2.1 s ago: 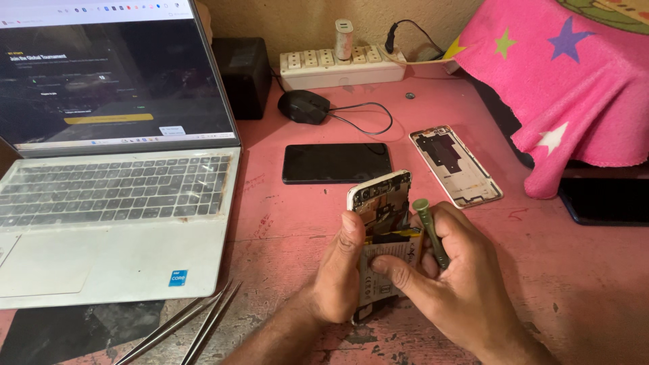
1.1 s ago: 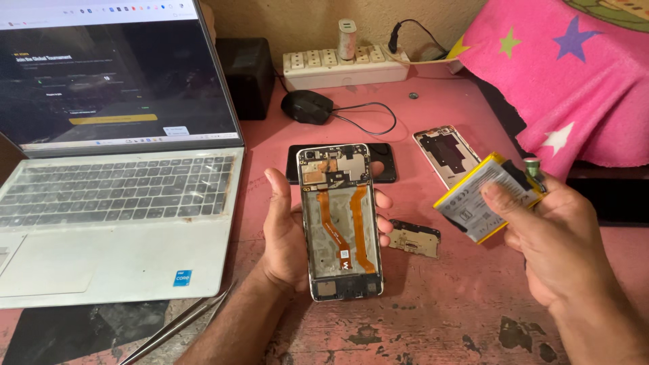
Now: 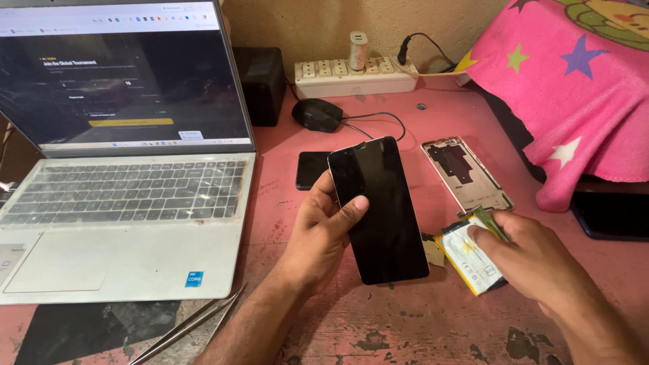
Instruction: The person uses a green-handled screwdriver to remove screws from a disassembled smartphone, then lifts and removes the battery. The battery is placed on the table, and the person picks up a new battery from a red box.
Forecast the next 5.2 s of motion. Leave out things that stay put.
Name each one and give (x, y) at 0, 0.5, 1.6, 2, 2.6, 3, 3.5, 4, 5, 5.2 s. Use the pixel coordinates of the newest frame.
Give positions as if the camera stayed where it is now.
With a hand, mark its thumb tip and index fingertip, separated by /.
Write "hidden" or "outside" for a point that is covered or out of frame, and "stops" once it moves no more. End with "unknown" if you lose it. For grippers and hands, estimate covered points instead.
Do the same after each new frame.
opened white smartphone: (379, 211) (376, 210) (358, 222) (333, 222) (351, 242) (361, 287) (362, 311) (361, 317) stops
yellow-edged phone battery: (474, 252) (469, 253) (465, 227) (458, 224) (452, 223) (447, 228) (441, 253) (441, 252) (411, 226) (412, 220)
green-handled screwdriver: (491, 225) (488, 226) (504, 219) (502, 220) (504, 227) (501, 226) (484, 227) (484, 223) (480, 223) (473, 228)
left hand: (366, 198)/(367, 170) (368, 199)/(370, 175) (359, 195)/(353, 176) (346, 193)/(351, 181) (347, 203)/(359, 202) (369, 247)/(363, 216) (371, 278)/(366, 245) (368, 279)/(350, 253) (397, 228)/(393, 220) (400, 231)/(391, 219)
right hand: (469, 229)/(474, 238) (461, 232)/(465, 239) (473, 226)/(465, 208) (470, 224)/(462, 212) (480, 218)/(469, 216) (475, 224)/(461, 215) (459, 232)/(446, 221) (457, 230)/(443, 219) (447, 231)/(442, 235) (440, 238)/(433, 234)

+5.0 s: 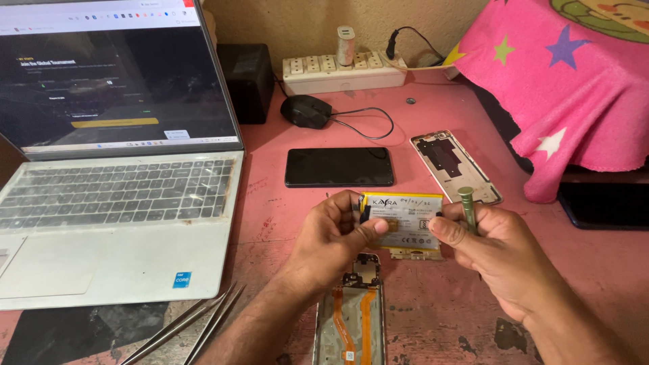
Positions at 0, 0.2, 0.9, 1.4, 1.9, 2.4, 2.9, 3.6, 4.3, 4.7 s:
yellow-edged phone battery: (402, 221) (402, 215) (408, 204) (399, 210) (409, 226) (404, 227) (432, 202) (493, 246) stops
green-handled screwdriver: (471, 217) (463, 221) (475, 216) (497, 225) (472, 219) (474, 229) (487, 204) (516, 207) (405, 313) (405, 313)
left hand: (387, 223)/(383, 216) (390, 227)/(381, 215) (373, 211)/(373, 197) (369, 213)/(365, 175) (378, 219)/(350, 164) (372, 210)/(348, 164) (359, 211)/(354, 185) (343, 261)/(343, 228) (333, 281)/(353, 230) (338, 284)/(358, 232)
right hand: (438, 226)/(432, 230) (431, 232)/(424, 228) (436, 225)/(431, 217) (453, 228)/(440, 204) (435, 226)/(433, 232) (434, 234)/(428, 240) (460, 210)/(454, 205) (494, 206)/(512, 198) (415, 312)/(362, 289) (404, 311)/(362, 288)

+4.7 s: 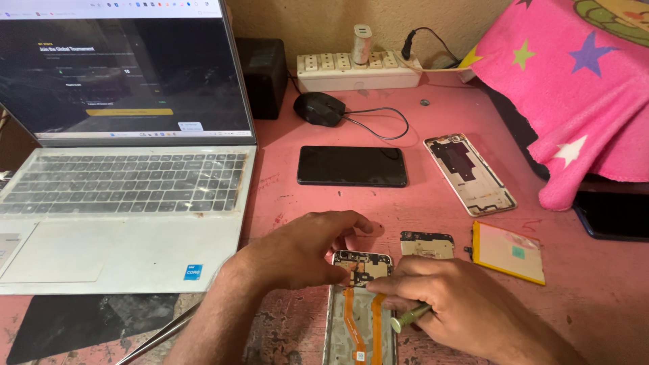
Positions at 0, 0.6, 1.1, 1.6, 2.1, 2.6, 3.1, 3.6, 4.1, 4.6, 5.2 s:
yellow-edged phone battery: (508, 251) (508, 251) (508, 251) (508, 251) (508, 251) (507, 246) (460, 251) (456, 259) (413, 263) (405, 270) (414, 273)
green-handled screwdriver: (414, 315) (439, 272) (410, 327) (411, 321) (416, 315) (520, 229) (519, 235) (531, 239) (461, 343) (461, 358) (468, 357)
left hand: (348, 283)/(369, 232) (333, 285)/(346, 241) (336, 283)/(348, 236) (336, 290)/(349, 227) (334, 288)/(354, 226) (356, 260)/(354, 224) (424, 234)/(426, 214) (419, 236)/(426, 224) (418, 237)/(435, 210) (415, 228)/(413, 224) (410, 227)/(417, 227)
right hand: (412, 313)/(371, 288) (433, 278)/(409, 240) (421, 326)/(367, 303) (408, 325)/(367, 300) (408, 309)/(379, 294) (487, 267)/(504, 221) (460, 243)/(451, 235) (458, 249)/(447, 230) (416, 296)/(410, 255) (428, 319)/(414, 292) (439, 317)/(426, 290)

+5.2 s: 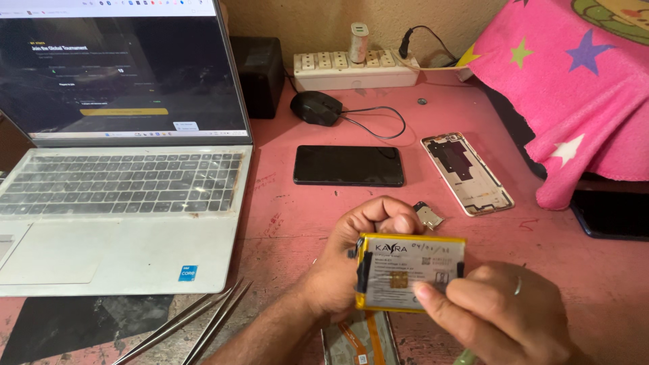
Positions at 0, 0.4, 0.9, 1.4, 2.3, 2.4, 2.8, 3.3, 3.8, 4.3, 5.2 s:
yellow-edged phone battery: (411, 273) (416, 270) (434, 236) (433, 237) (429, 234) (429, 233) (426, 229) (428, 228) (426, 229) (417, 224) (419, 220)
green-handled screwdriver: (467, 358) (481, 347) (504, 245) (502, 244) (499, 239) (500, 238) (503, 236) (493, 239) (491, 240) (485, 246) (494, 249)
left hand: (408, 225)/(414, 226) (399, 217)/(415, 216) (393, 216)/(413, 197) (395, 217)/(414, 198) (395, 212)/(413, 199) (393, 210)/(412, 199) (390, 204)/(409, 198) (391, 208)/(409, 195) (389, 206)/(411, 202) (385, 200)/(397, 192) (388, 206)/(411, 195)
right hand: (436, 317)/(424, 290) (443, 288)/(442, 279) (440, 254)/(437, 241) (441, 260)/(435, 250) (435, 264)/(434, 250) (436, 265)/(434, 250) (440, 258)/(437, 244) (451, 239)/(436, 250) (451, 241)/(453, 265) (442, 244)/(427, 246) (452, 231)/(442, 220)

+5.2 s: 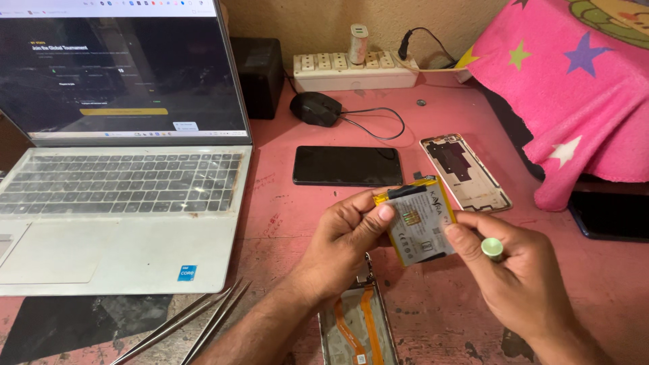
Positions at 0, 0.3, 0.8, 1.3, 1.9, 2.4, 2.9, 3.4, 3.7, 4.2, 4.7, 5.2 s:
yellow-edged phone battery: (419, 221) (418, 223) (423, 221) (430, 221) (437, 257) (436, 256) (431, 247) (416, 212) (416, 215) (422, 217) stops
green-handled screwdriver: (493, 250) (489, 244) (500, 239) (511, 241) (528, 240) (529, 243) (516, 256) (475, 248) (476, 250) (495, 238) (497, 233) (500, 230)
left hand: (388, 207)/(411, 196) (390, 208)/(410, 196) (392, 217)/(414, 204) (408, 244)/(416, 207) (436, 303)/(436, 243) (434, 302)/(432, 241) (429, 294)/(429, 232) (392, 220)/(394, 200) (393, 221)/(396, 199) (394, 222)/(401, 195) stops
right hand: (452, 232)/(441, 221) (449, 235)/(440, 227) (459, 230)/(444, 222) (469, 224)/(459, 208) (475, 220)/(461, 217) (477, 223)/(461, 219) (468, 233)/(448, 216) (437, 244)/(434, 226) (434, 248)/(434, 231) (452, 237)/(443, 217) (456, 238)/(438, 219) (459, 236)/(444, 215)

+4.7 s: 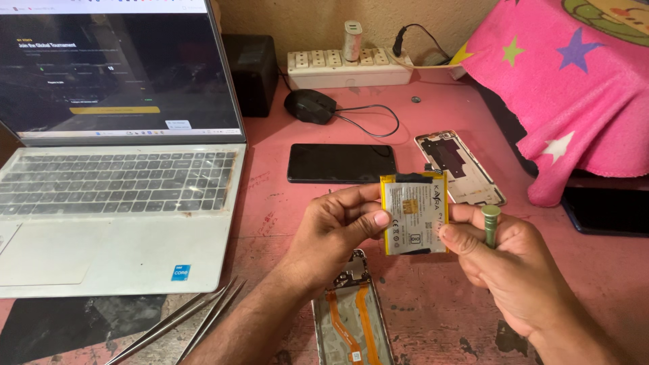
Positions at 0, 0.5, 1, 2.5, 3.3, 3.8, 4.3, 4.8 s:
yellow-edged phone battery: (415, 213) (414, 212) (419, 236) (466, 230) (480, 209) (480, 209) (475, 211) (470, 198)
green-handled screwdriver: (491, 228) (493, 225) (493, 276) (481, 222) (441, 239) (425, 247) stops
metal tweezers: (209, 321) (209, 321) (209, 321) (209, 321) (209, 321) (209, 321) (253, 273) (292, 229)
left hand: (387, 217)/(394, 194) (388, 218)/(396, 191) (383, 237)/(394, 235) (358, 226)/(355, 223) (304, 183)/(300, 178) (239, 254)/(232, 254) (260, 281)/(271, 272) (338, 249)/(348, 246)
right hand: (450, 233)/(432, 215) (453, 232)/(439, 211) (449, 238)/(447, 225) (457, 224)/(470, 205) (424, 240)/(416, 220) (412, 253)/(412, 231) (434, 232)/(449, 215) (452, 216)/(454, 198)

